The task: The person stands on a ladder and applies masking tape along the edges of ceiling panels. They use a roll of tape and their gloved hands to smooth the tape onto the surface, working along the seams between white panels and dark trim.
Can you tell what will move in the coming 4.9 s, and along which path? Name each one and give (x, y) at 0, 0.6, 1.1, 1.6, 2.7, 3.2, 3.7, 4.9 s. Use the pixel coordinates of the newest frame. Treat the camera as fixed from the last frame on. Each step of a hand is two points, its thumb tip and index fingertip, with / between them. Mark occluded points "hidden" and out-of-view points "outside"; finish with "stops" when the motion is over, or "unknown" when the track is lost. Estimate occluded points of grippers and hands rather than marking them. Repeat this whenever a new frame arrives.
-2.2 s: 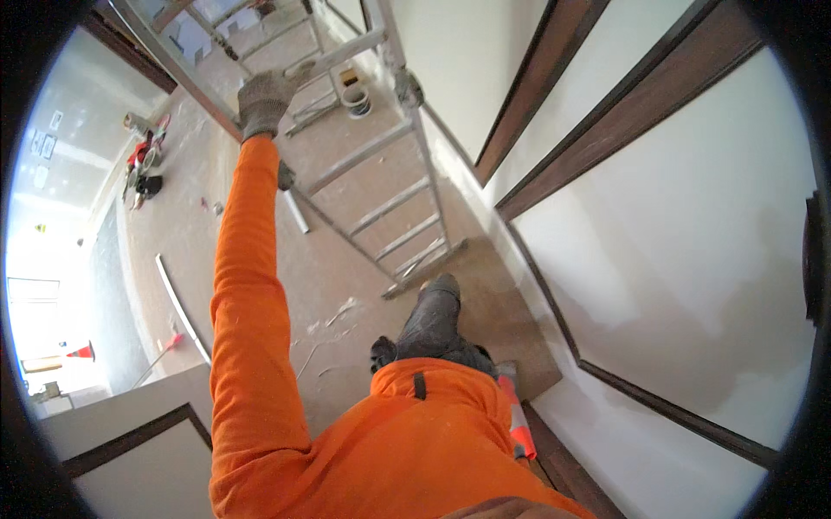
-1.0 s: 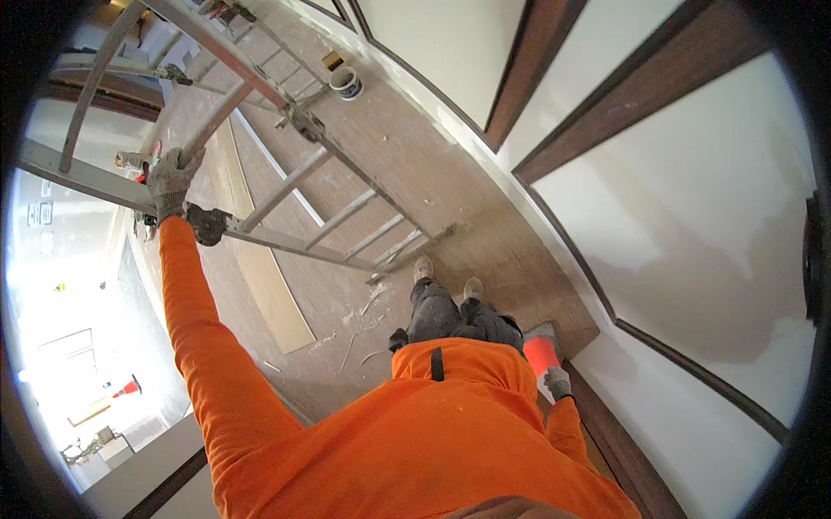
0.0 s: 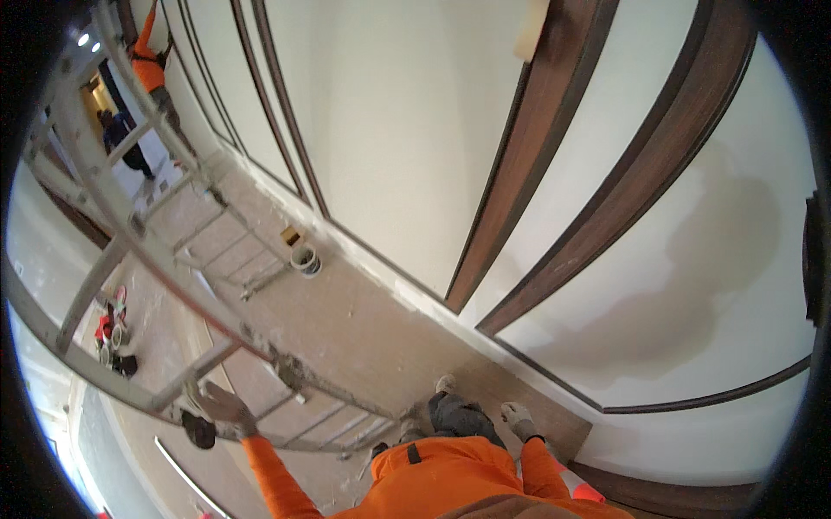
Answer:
aluminium folding ladder: (208, 363) (307, 107) stops
roll of masking tape: (530, 31) (530, 31) (530, 31) (587, 16) (558, 7) (537, 19) (535, 39) (530, 72)
left hand: (208, 377)/(194, 372) (440, 26)/outside unknown
right hand: (504, 405)/(503, 410) (539, 228)/(535, 218) (564, 98)/(573, 92) (539, 18)/(601, 35) (530, 5)/(556, 13) (512, 11)/(537, 23) (502, 33)/(532, 39) (496, 63)/(528, 70)

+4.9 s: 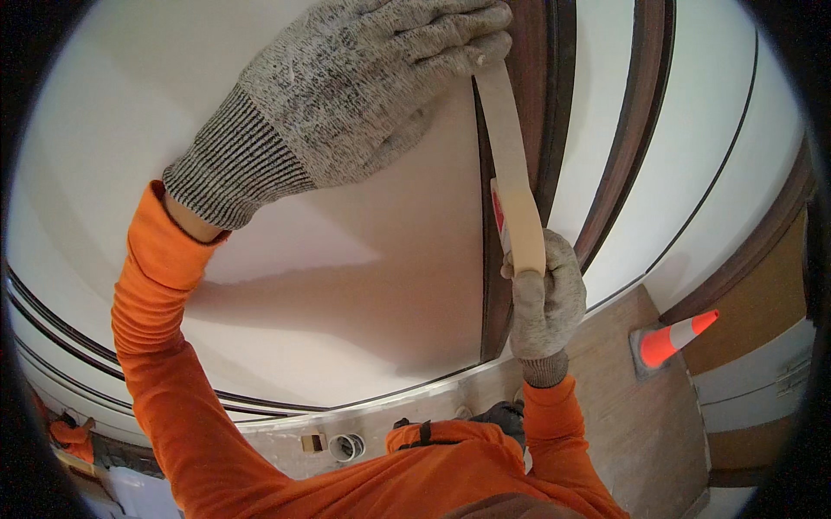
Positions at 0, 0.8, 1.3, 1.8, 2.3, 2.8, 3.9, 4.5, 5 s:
roll of masking tape: (518, 231) (516, 284) (516, 296) (517, 301) (513, 308) (512, 314) (503, 332) (499, 337) (499, 338)
left hand: (440, 88)/(482, 29) (444, 160)/(486, 89) (444, 172)/(497, 129) (439, 200)/(496, 158) (441, 220)/(498, 183) (448, 245)/(500, 208) (454, 291)/(498, 260) (454, 298)/(494, 272) (460, 311)/(493, 287)
right hand: (518, 277)/(526, 237) (501, 313)/(517, 289) (509, 325)/(517, 302) (514, 325)/(515, 308) (511, 329)/(515, 317) (510, 329)/(515, 320) (499, 337)/(501, 334) stops

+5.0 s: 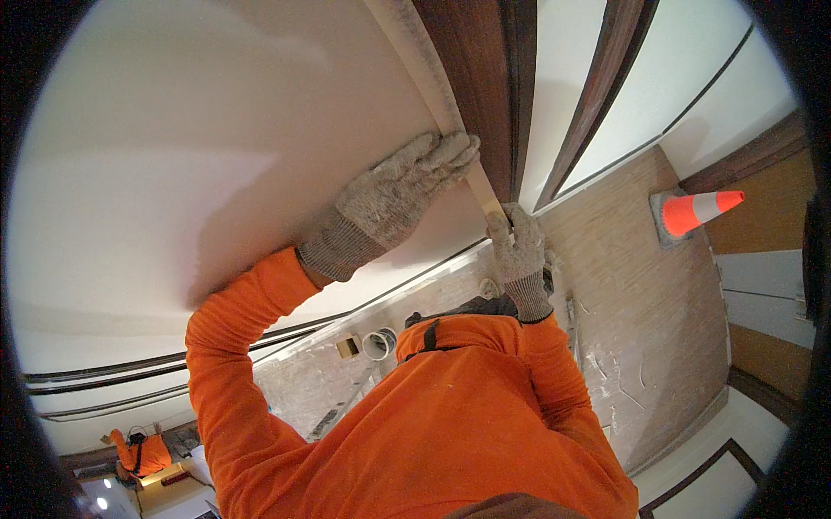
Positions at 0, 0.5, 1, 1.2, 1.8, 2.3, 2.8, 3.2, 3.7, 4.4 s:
roll of masking tape: (495, 215) (496, 219) (496, 221) (495, 221) (490, 220) (484, 216) (477, 216) (478, 224) (476, 223) (458, 233)
left hand: (430, 194)/(469, 155) (439, 204)/(474, 167) (445, 206)/(478, 171) (446, 206)/(477, 170) (448, 207)/(473, 173) (453, 207)/(474, 178) (451, 210)/(471, 184) (451, 216)/(472, 190) (447, 224)/(441, 196) (430, 204)/(429, 182)
right hand: (491, 217)/(496, 214) (492, 219)/(499, 216) (492, 220)/(498, 221) (493, 219)/(500, 221) (488, 218)/(495, 216) (482, 215)/(488, 215) (477, 208)/(486, 225) (475, 215)/(483, 225) (469, 222)/(478, 222) (455, 254)/(454, 236)

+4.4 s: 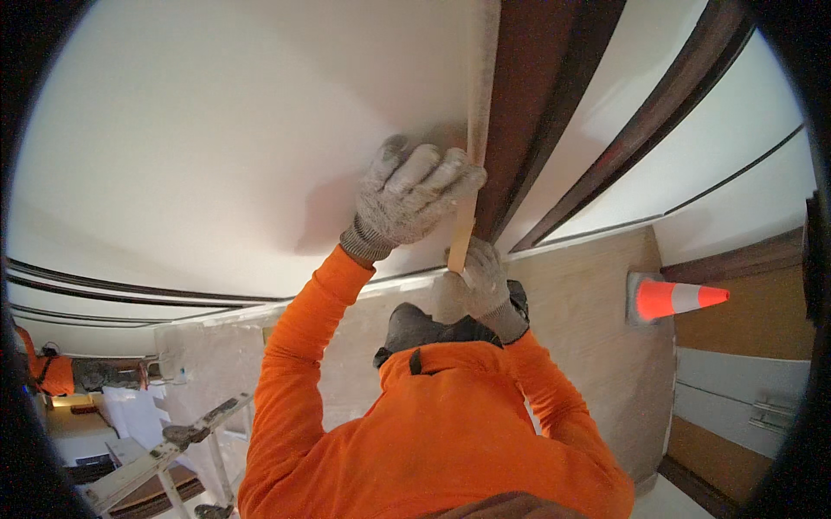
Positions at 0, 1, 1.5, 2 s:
roll of masking tape: (458, 252) (480, 278) (494, 289) (488, 253)
left hand: (455, 203)/(472, 173) (412, 205)/(428, 195) (428, 181)/(503, 191) (435, 149)/(494, 127)
right hand: (447, 277)/(454, 254) (481, 298)/(485, 268) (490, 307)/(498, 277) (482, 274)/(489, 242)

